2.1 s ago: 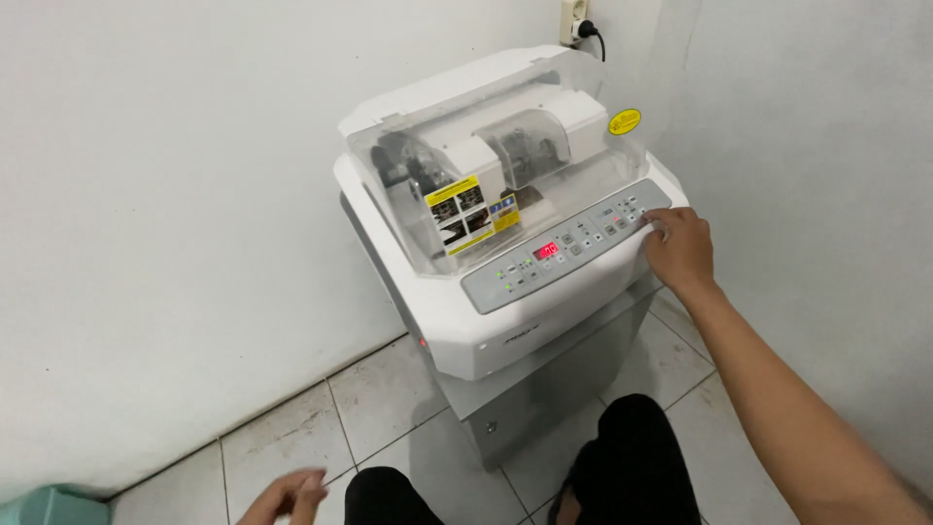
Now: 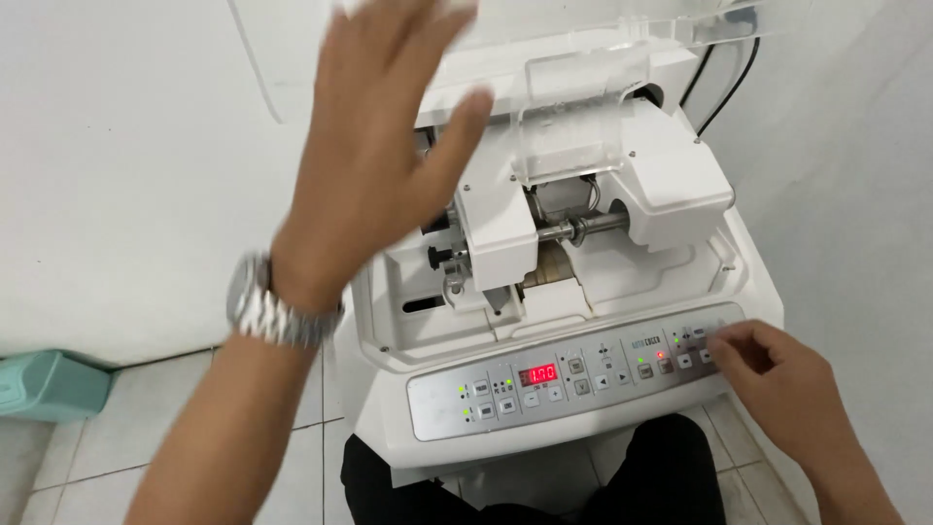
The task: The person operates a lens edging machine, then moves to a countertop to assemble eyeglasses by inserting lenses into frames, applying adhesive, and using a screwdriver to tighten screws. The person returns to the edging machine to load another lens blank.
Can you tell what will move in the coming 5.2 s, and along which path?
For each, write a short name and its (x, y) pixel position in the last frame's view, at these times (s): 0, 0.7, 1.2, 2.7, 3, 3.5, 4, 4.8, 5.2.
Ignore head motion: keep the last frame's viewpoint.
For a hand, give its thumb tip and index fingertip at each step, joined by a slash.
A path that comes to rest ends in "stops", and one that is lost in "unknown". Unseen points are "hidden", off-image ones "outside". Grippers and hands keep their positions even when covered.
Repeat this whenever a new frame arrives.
clear lens with block: (577, 230) (577, 230) (577, 230) (577, 230) (577, 230) (577, 230) (579, 228) (592, 316) (572, 348)
right hand: (716, 346)/(712, 349) (715, 358)/(733, 387) (716, 358)/(731, 385) (714, 357)/(725, 385) (714, 356)/(725, 385) (647, 291)/(650, 288) (574, 241)/(583, 246) (614, 328)/(609, 329) (607, 366)/(592, 346)

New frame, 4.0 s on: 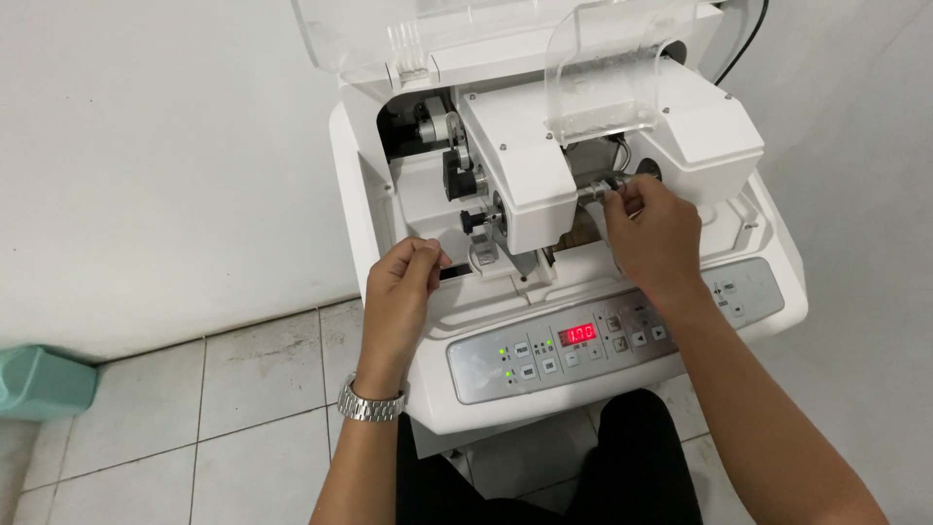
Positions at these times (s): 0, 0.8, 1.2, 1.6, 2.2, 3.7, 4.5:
clear lens with block: (614, 187) (645, 268) (633, 297) (699, 304) (695, 290) (603, 218) (604, 214)
left hand: (430, 242)/(452, 264) (588, 300)/(599, 287) (616, 303)/(619, 311) (625, 362)/(621, 350) (518, 294)/(521, 273) (470, 275)/(473, 290) (467, 270)/(473, 280)
right hand: (610, 200)/(617, 205) (669, 278)/(662, 281) (668, 314)/(647, 297) (721, 303)/(706, 288) (699, 293)/(710, 268) (601, 217)/(610, 215) (595, 215)/(612, 211)

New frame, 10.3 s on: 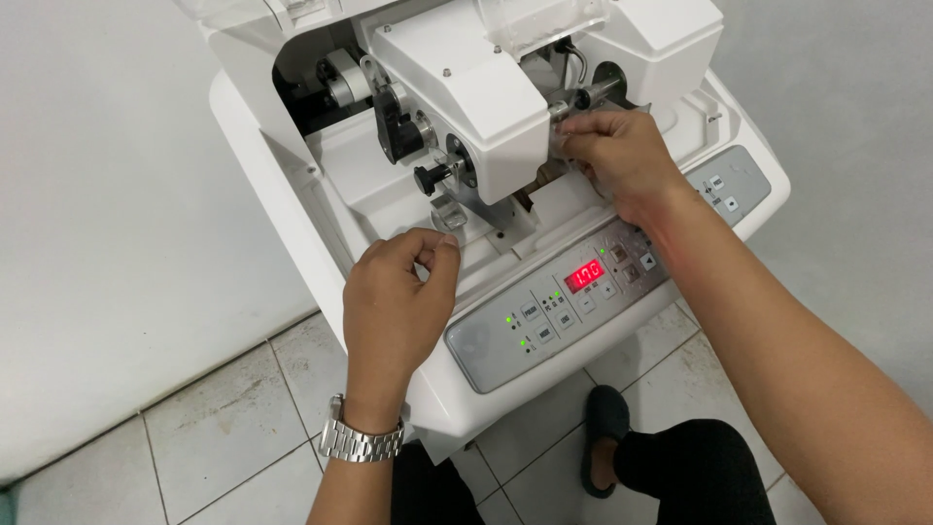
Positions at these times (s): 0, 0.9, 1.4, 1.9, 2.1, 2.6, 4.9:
right hand: (554, 145)/(552, 126) (561, 148)/(571, 130) (563, 148)/(571, 128) (561, 149)/(563, 129) stops

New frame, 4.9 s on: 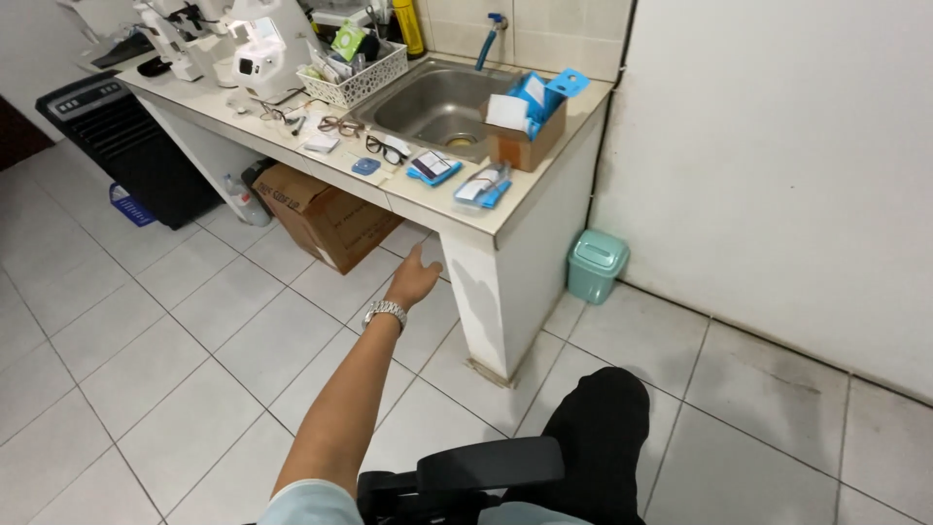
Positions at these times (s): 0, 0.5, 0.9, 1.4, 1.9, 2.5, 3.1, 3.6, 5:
clear lens with block: hidden hidden hidden (349, 168) (261, 121) (208, 94) (212, 92) (194, 76) (210, 92)
crumpled white tissue: (311, 122) (311, 122) (311, 122) (295, 105) (259, 103) (205, 100) (217, 107) (247, 109) (221, 116)
left hand: (439, 265)/(418, 246) (395, 209)/(411, 214) (263, 94)/(266, 99) (291, 107)/(281, 105) (234, 109)/(246, 95) (192, 85)/(203, 80) (198, 89)/(209, 84) (192, 82)/(193, 73) (186, 79)/(193, 75)

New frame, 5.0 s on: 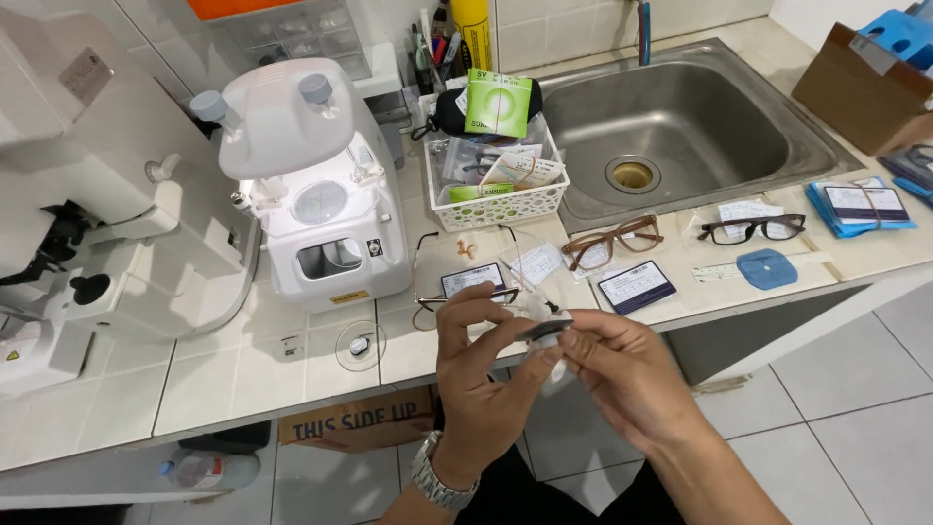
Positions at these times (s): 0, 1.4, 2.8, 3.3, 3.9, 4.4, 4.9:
clear lens with block: (545, 332) (489, 346) (513, 269) (528, 288) (526, 286) (527, 289) (528, 299)
crumpled white tissue: (555, 360) (547, 217) (524, 222) stops
thin dark half-rim eyeglass frame: (464, 296) (464, 296) (504, 272) (524, 297) stops
left hand: (550, 344)/(539, 323) (494, 354)/(489, 348) (475, 274)/(488, 242) (495, 299)/(514, 266) (498, 300)/(514, 267) (496, 307)/(500, 263) (496, 314)/(497, 266)
right hand: (565, 339)/(553, 321) (557, 229)/(547, 205) (537, 271)/(534, 259) (548, 273)/(535, 272) (547, 276)/(545, 266) (559, 298)/(549, 274) (558, 305)/(554, 279)

